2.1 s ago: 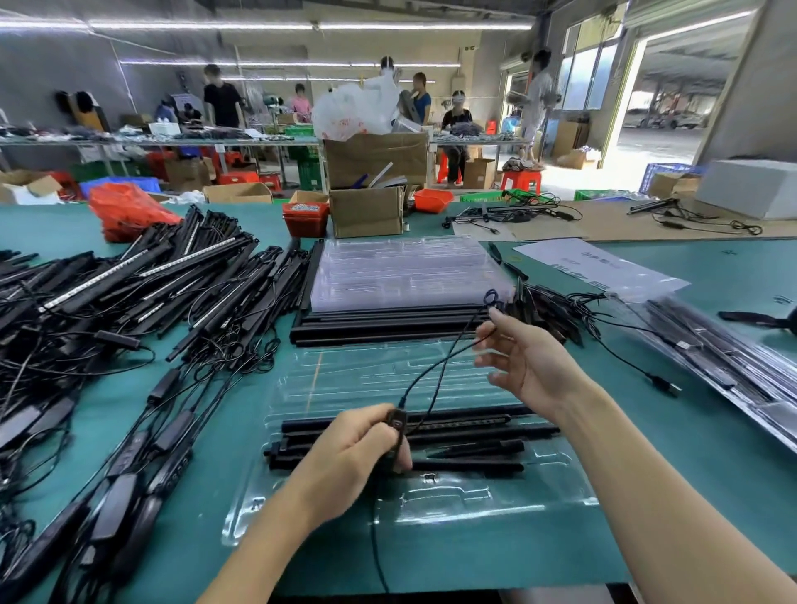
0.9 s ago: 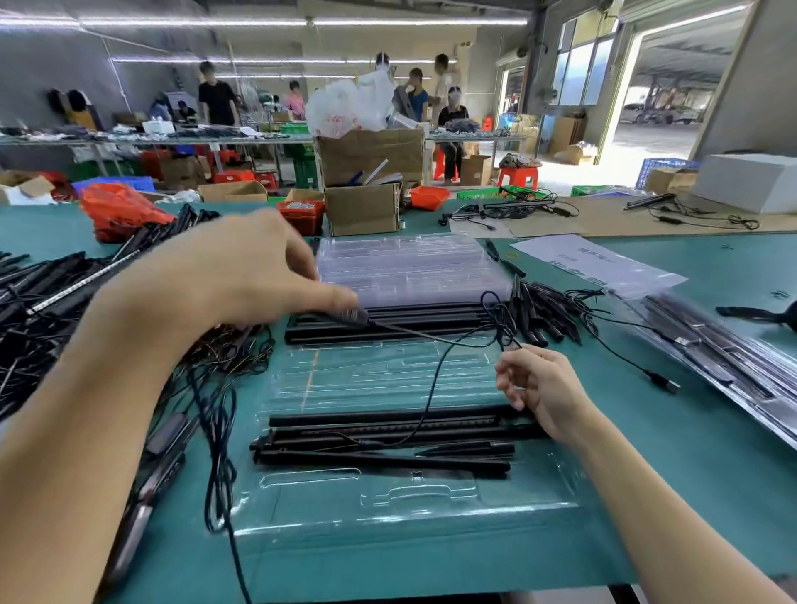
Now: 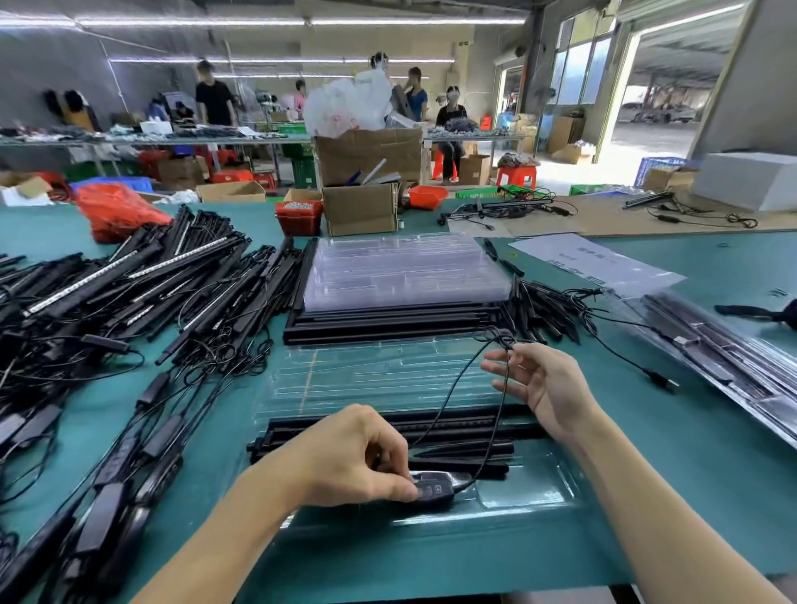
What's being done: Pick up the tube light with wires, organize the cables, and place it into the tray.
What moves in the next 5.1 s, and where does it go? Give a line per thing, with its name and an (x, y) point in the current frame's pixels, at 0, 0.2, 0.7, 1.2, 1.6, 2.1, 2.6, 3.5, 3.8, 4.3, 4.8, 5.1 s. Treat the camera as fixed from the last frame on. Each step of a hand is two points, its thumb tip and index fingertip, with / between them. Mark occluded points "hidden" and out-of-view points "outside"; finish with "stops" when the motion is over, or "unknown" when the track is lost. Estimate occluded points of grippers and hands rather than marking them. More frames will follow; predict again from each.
black tube light's cable with inline controller: (430, 489) (427, 499) (433, 494) (420, 500) stops
left hand: (425, 494)/(408, 492) (420, 498)/(398, 493) (424, 495)/(448, 400) (449, 491)/(454, 394) (444, 498)/(420, 364) (420, 338)/(415, 317) (411, 347)/(407, 343) (407, 355)/(403, 355) (404, 358)/(398, 361) (410, 352)/(407, 340) (413, 366)/(404, 366) (406, 362)/(402, 361)
right hand: (512, 348)/(515, 364) (506, 353)/(511, 367) (507, 355)/(513, 370) (505, 357)/(509, 371) (502, 357)/(508, 374) (466, 354)/(470, 367) (437, 356)/(455, 360) (433, 354)/(442, 360) (430, 358)/(444, 366) (458, 344)/(467, 348) (459, 353)/(470, 360) (463, 355)/(461, 352)

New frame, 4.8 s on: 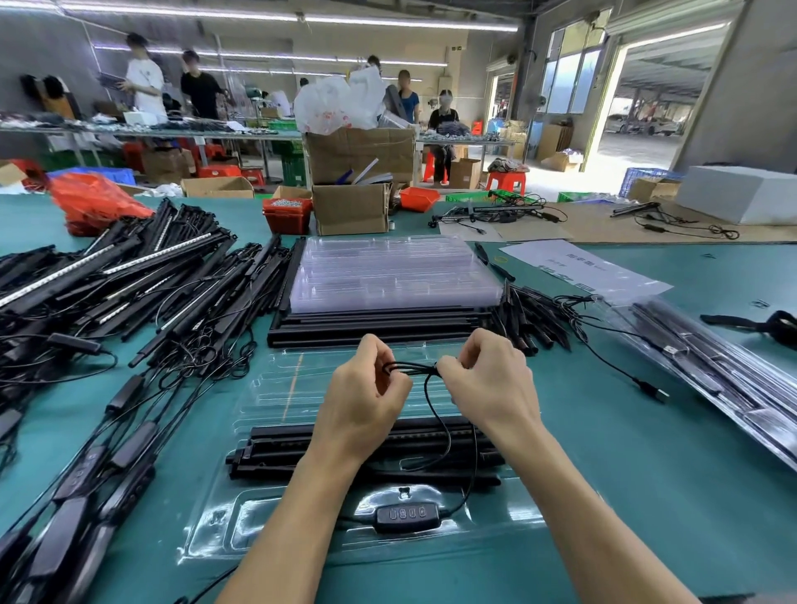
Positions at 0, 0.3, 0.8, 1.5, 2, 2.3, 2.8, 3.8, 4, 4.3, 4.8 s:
left hand: (403, 374)/(395, 374) (396, 369)/(392, 369) (428, 386)/(425, 366) (417, 377)/(420, 365) (392, 355)/(385, 338) (386, 355)/(385, 356) (378, 362)/(374, 362) (373, 356)/(370, 362) stops
right hand: (452, 361)/(463, 368) (456, 363)/(454, 360) (438, 373)/(432, 356) (432, 373)/(421, 365) (478, 335)/(462, 339) (507, 346)/(490, 352) (488, 439)/(455, 400) (479, 435)/(483, 435) (462, 467)/(507, 458) (488, 438)/(507, 455) (489, 475)/(486, 477)

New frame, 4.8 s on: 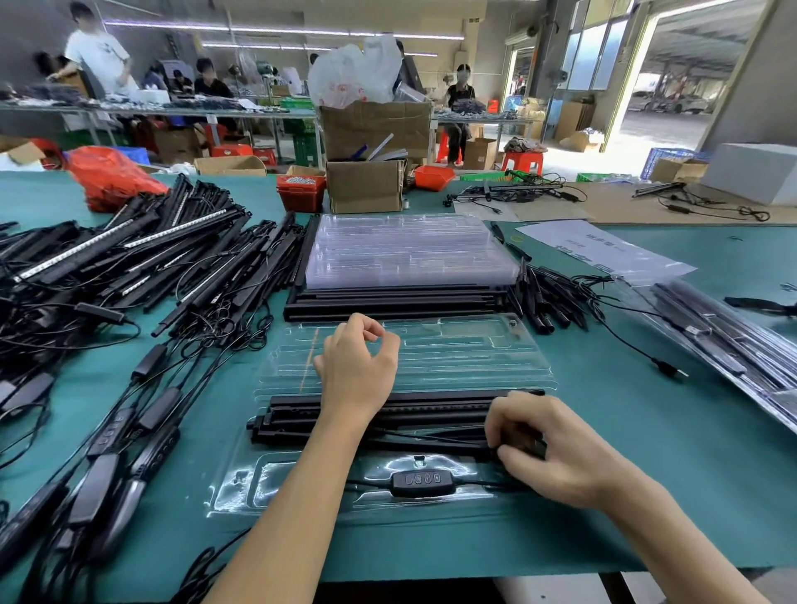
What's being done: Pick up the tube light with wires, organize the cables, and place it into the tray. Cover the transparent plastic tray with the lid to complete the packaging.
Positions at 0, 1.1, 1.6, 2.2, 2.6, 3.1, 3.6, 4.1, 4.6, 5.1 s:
black tube light's cable with inline controller: (422, 482) (422, 482) (422, 483) (431, 476) (427, 453) (422, 439) (415, 439) (414, 436) stops
clear plastic clamshell tray with lid: (406, 420) (407, 414) (407, 402) (405, 419) (424, 405) (424, 402) (420, 402) (405, 400) stops
left hand: (384, 331)/(383, 335) (316, 332)/(270, 329) (229, 281)/(274, 308) (301, 409)/(306, 397) (330, 385)/(346, 357) (374, 380)/(344, 349) (365, 382)/(338, 352) (424, 407)/(380, 356) (428, 426)/(379, 347) (424, 418)/(373, 342)
right hand: (502, 447)/(499, 448) (481, 478)/(534, 448) (478, 477)/(526, 441) (484, 464)/(535, 421) (480, 447)/(542, 386) (505, 416)/(509, 387) (518, 429)/(517, 382) (508, 421)/(522, 369) (538, 386)/(537, 362) (536, 386)/(540, 390)

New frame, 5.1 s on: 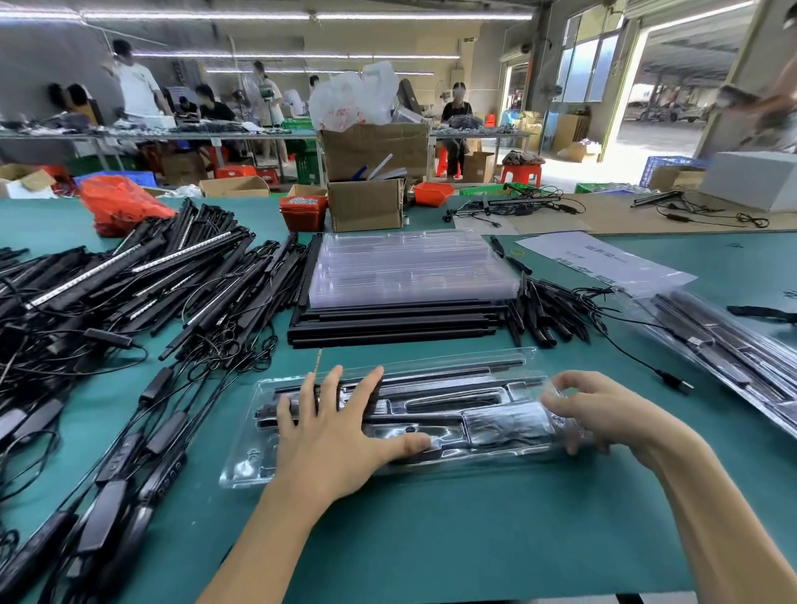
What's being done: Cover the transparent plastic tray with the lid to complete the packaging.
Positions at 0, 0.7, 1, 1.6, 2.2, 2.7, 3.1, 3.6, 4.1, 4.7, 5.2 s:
black tube light's cable with inline controller: (416, 451) (415, 444) (413, 444) (413, 446) (416, 438) (414, 437) (413, 436) (414, 440) (437, 445) stops
clear plastic clamshell tray with lid: (402, 416) (400, 411) (398, 411) (396, 408) (401, 411) (398, 411) (399, 411) (401, 414) (425, 414) stops
left hand: (427, 437)/(376, 361) (419, 416)/(368, 357) (418, 418)/(368, 357) (417, 419)/(367, 356) (411, 411)/(373, 383) (384, 399)/(370, 409) (384, 395)/(370, 392) (392, 408)/(384, 374) (430, 415)/(409, 361) (425, 420)/(398, 364) (422, 421)/(397, 365)
right hand: (539, 401)/(543, 405) (549, 410)/(555, 422) (547, 413)/(554, 422) (548, 417)/(560, 420) (510, 439)/(503, 386) (521, 434)/(507, 398) (514, 446)/(502, 395) (408, 402)/(422, 358) (421, 425)/(444, 369) (430, 419)/(443, 352) (436, 419)/(442, 353)

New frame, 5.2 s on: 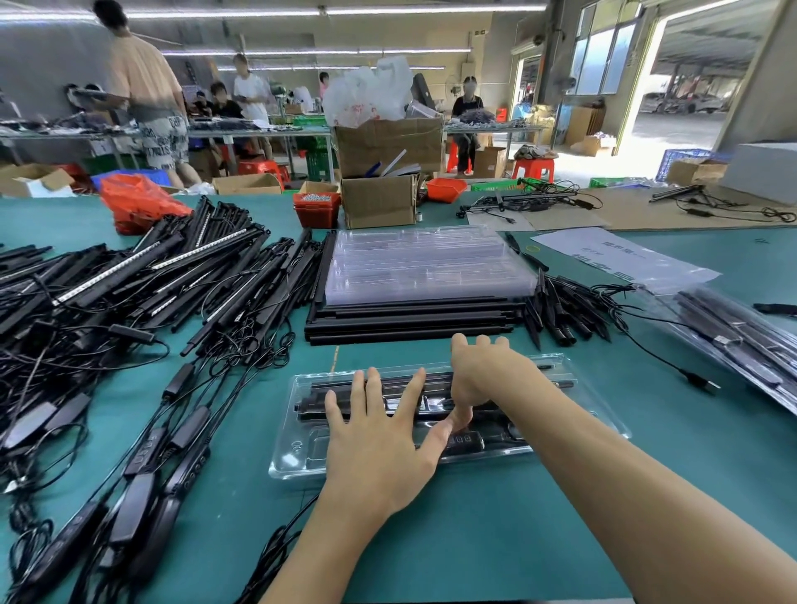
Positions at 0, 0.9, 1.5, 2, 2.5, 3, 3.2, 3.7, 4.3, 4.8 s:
black tube light's cable with inline controller: (460, 443) (456, 443) (456, 442) (457, 436) (452, 421) (454, 417) (454, 416) (438, 387) (439, 363) (645, 263)
clear plastic clamshell tray with lid: (445, 413) (443, 412) (445, 413) (445, 407) (455, 392) (460, 390) (459, 389) (437, 369) (463, 335) (663, 264)
left hand: (445, 419)/(418, 363) (296, 568)/(269, 519) (249, 354)/(282, 304) (241, 401)/(238, 412) (169, 320)/(171, 339) (351, 434)/(367, 402) (376, 428)/(387, 403) (343, 403)/(371, 382) (356, 399)/(381, 378) (346, 407)/(351, 411)
right hand: (456, 416)/(462, 351) (446, 431)/(465, 349) (444, 427)/(464, 339) (446, 413)/(468, 355) (443, 403)/(474, 352) (446, 399)/(468, 356) (446, 395)/(467, 357) (374, 413)/(404, 489) (442, 349)/(427, 362) (629, 264)/(617, 266)

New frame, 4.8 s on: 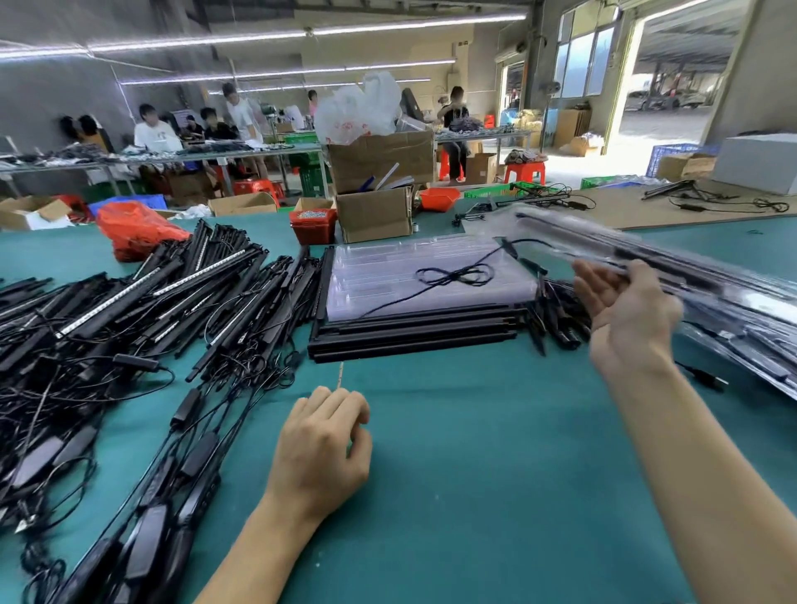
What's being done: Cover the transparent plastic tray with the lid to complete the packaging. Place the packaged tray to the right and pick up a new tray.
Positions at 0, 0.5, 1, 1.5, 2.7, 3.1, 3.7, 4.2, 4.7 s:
black tube light's cable with inline controller: (641, 265) (731, 327) (731, 314) (710, 302) (724, 300) stops
clear plastic clamshell tray with lid: (660, 265) (727, 318) (717, 297) stops
left hand: (352, 425)/(357, 429) (348, 428)/(353, 432) (349, 428)/(353, 431) (348, 423)/(352, 429) (347, 425)/(353, 431) (371, 366)/(358, 342) (367, 337)/(342, 312) (376, 319)/(347, 298) (375, 314)/(361, 314)
right hand: (626, 265)/(614, 269) (741, 341)/(708, 336) (617, 319)/(606, 324) (446, 354)/(451, 362) (509, 346)/(505, 348) (493, 362)/(493, 371) (491, 356)/(502, 335) (490, 357)/(499, 340) (490, 354)/(498, 344)

